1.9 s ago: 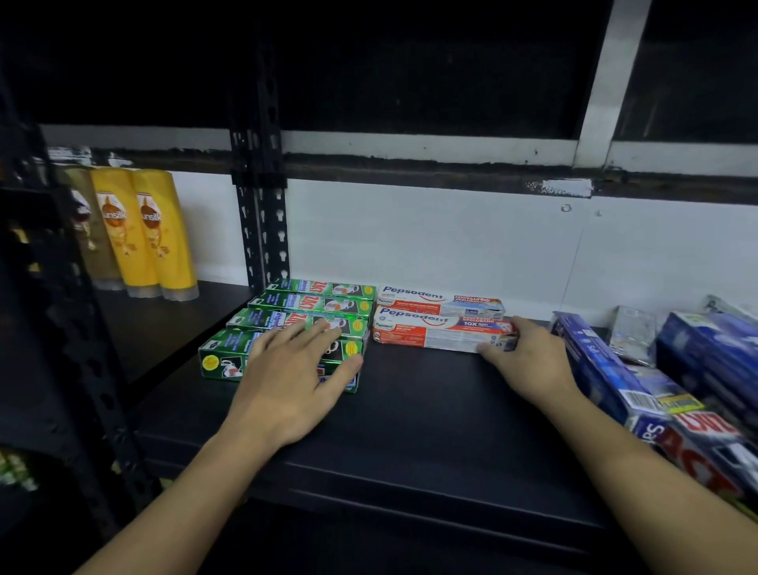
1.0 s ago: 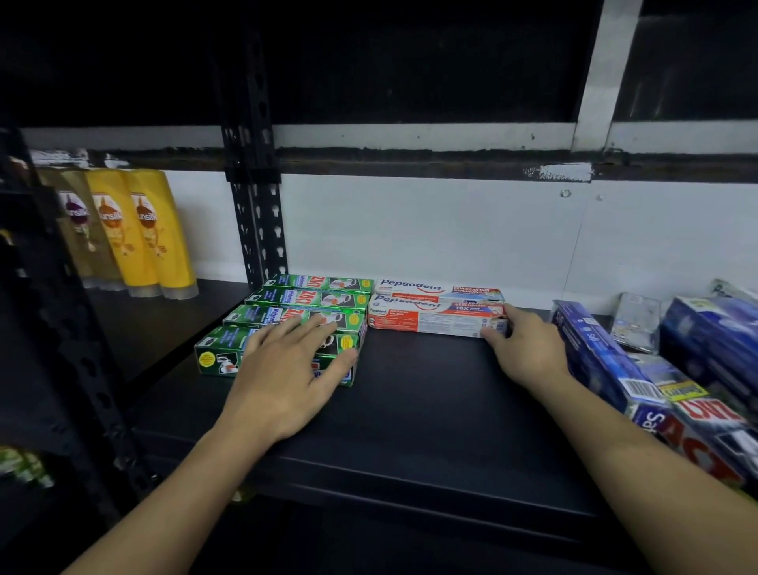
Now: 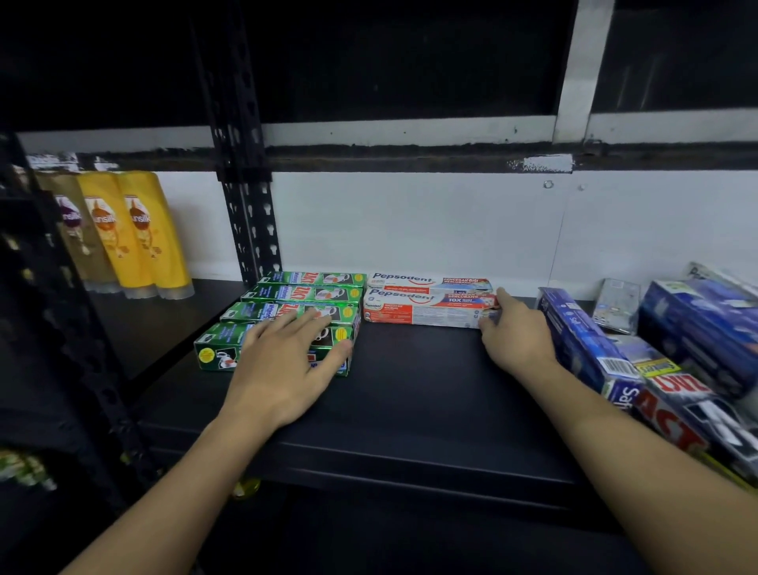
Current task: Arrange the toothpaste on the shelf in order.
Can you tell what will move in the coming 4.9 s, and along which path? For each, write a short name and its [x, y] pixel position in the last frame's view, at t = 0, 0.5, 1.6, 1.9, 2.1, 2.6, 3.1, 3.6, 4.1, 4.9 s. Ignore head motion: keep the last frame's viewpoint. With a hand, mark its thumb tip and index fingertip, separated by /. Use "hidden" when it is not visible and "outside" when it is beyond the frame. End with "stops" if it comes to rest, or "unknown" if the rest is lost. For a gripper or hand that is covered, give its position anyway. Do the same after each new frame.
red and white Pepsodent toothpaste box: hidden outside outside outside outside [718, 339] [482, 416] [474, 425] [441, 359] [432, 329]
left hand: [347, 341]/[333, 312] [451, 372]/[439, 338] outside outside outside [656, 341]/[631, 310] [472, 474]/[468, 401] [423, 467]/[451, 403] [347, 344]/[325, 301] [347, 350]/[333, 310]
right hand: [486, 317]/[491, 297] [590, 342]/[582, 322] outside outside outside [666, 417]/[698, 315] [505, 478]/[480, 418] [510, 420]/[485, 372] [482, 367]/[469, 332] [483, 343]/[493, 301]

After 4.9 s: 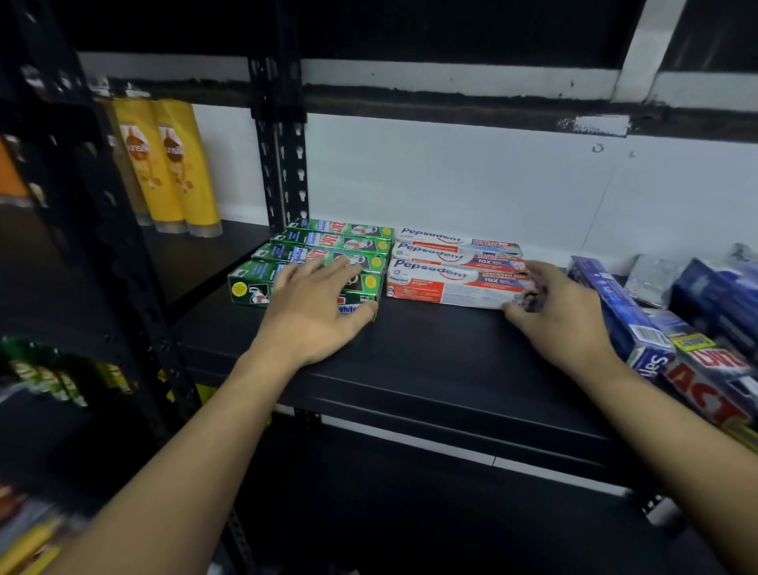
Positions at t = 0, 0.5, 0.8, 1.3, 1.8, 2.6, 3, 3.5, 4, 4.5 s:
red and white Pepsodent toothpaste box: outside outside outside outside outside outside outside outside outside [671, 272]
left hand: [377, 296]/[364, 257] [376, 298]/[364, 261] [379, 299]/[364, 261] [380, 300]/[364, 260] [378, 303]/[361, 263] [502, 310]/[477, 255] outside/[715, 319] [752, 376]/[708, 334] outside/[712, 308] [610, 315]/[615, 225]
right hand: [511, 303]/[525, 264] [506, 299]/[518, 283] [505, 299]/[515, 284] [505, 303]/[522, 275] [546, 296]/[566, 251] [628, 303]/[627, 261] outside outside outside outside

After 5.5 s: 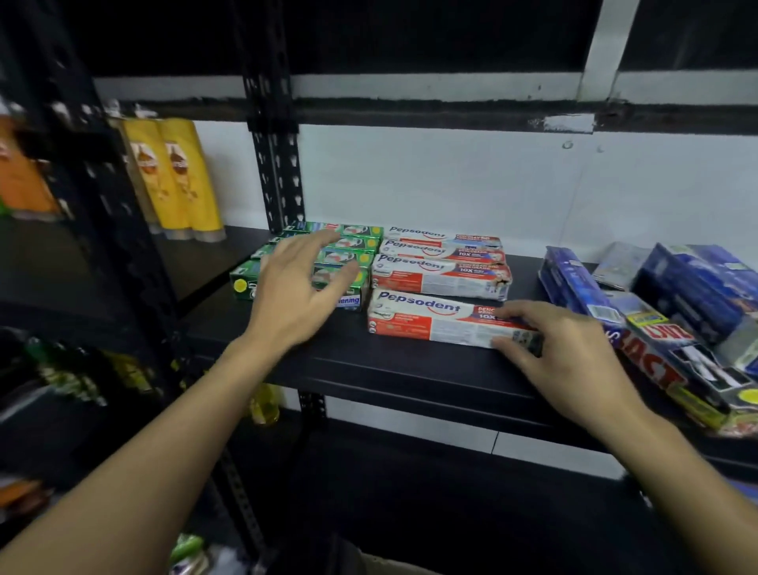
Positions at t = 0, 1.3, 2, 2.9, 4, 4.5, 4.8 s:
red and white Pepsodent toothpaste box: [454, 321] [442, 299] [440, 299] [409, 298] stops
black Zact toothpaste box: [678, 359] [678, 359] [678, 359] [678, 359] [683, 339] [715, 354] outside
left hand: [353, 259]/[341, 232] [369, 296]/[367, 266] [366, 294]/[372, 267] [523, 288]/[523, 262] [562, 310]/[560, 280] [591, 335]/[613, 301] [581, 328]/[603, 299]
right hand: [496, 344]/[496, 314] [490, 310]/[516, 284] [494, 310]/[498, 297] [571, 324]/[582, 293] [680, 363]/[685, 324] [738, 395]/[739, 356] outside

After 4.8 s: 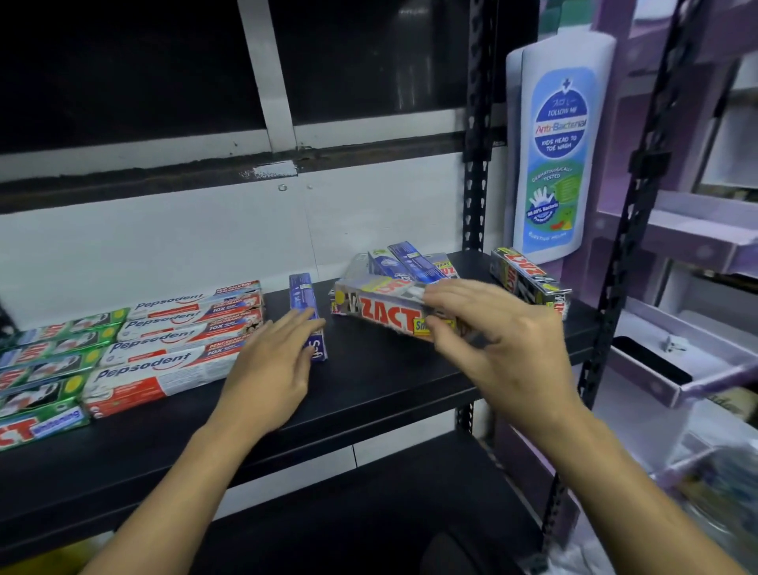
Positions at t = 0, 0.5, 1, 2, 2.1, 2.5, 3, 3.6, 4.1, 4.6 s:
black Zact toothpaste box: [397, 308] [494, 281] [491, 296] [496, 291] [490, 297] stops
black Zact toothpaste box: [354, 270] [354, 270] [359, 274] [413, 214] [459, 215] [512, 262] [506, 275] [516, 272] stops
blue Safi toothpaste box: [306, 308] [306, 308] [306, 308] [306, 308] [306, 308] [306, 308] [306, 308] [306, 308] [303, 309] [289, 307]
blue Safi toothpaste box: [386, 266] [386, 266] [386, 266] [386, 266] [386, 266] [386, 266] [390, 261] [363, 317] [364, 320] [375, 318]
left hand: [310, 347]/[321, 316] [331, 323]/[327, 314] [380, 294]/[361, 269] [409, 217]/[411, 204] [460, 225]/[455, 221] [547, 293]/[515, 276] [482, 292]/[456, 259] [386, 349]/[369, 307] [317, 354]/[317, 327] [302, 330]/[288, 315]
right hand: [436, 314]/[432, 296] [516, 293]/[514, 283] [495, 324]/[496, 307] [497, 317]/[504, 299] [527, 308]/[533, 282] [544, 309]/[553, 284] [531, 293]/[536, 263] [434, 305]/[432, 277] [360, 369]/[358, 337] [401, 357]/[385, 336]

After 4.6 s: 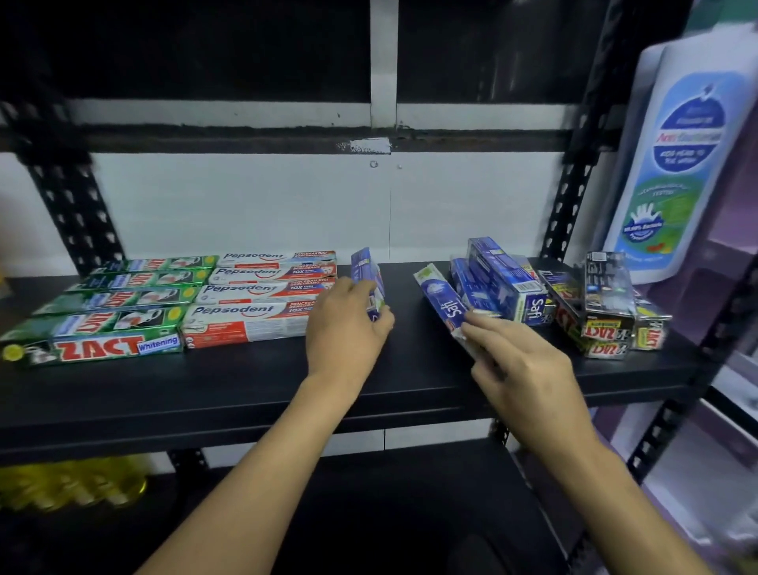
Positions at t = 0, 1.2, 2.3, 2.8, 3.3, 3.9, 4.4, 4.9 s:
blue Safi toothpaste box: [367, 281] [367, 338] [392, 310] [386, 245] [389, 262] [377, 263] stops
blue Safi toothpaste box: [450, 308] [428, 300] [466, 334] stops
left hand: [382, 306]/[369, 288] [393, 383]/[361, 346] [321, 308]/[314, 288] [329, 310]/[316, 292] stops
right hand: [480, 351]/[468, 327] [409, 332]/[401, 316] [380, 294]/[389, 275] [399, 241]/[384, 223] [398, 261]/[379, 244] [378, 264]/[371, 245] stops

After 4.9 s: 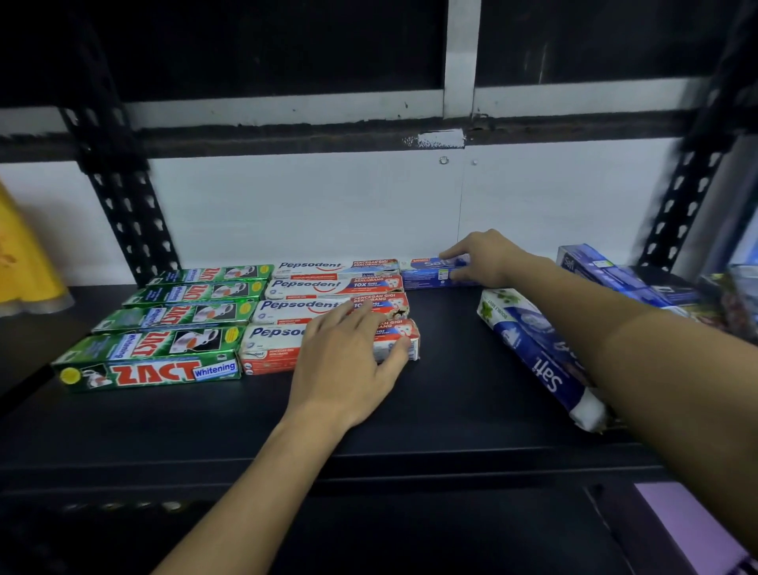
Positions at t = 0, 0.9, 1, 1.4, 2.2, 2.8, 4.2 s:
blue Safi toothpaste box: [448, 273] [464, 270] stops
blue Safi toothpaste box: [541, 358] [542, 353] [544, 354] [498, 360] [500, 314] [482, 291] [467, 285]
right hand: [450, 273]/[445, 253] [551, 376]/[561, 338] [535, 381]/[556, 338] [520, 428]/[494, 363] [497, 337]/[498, 302] [452, 302]/[471, 294] [479, 295]/[482, 267]

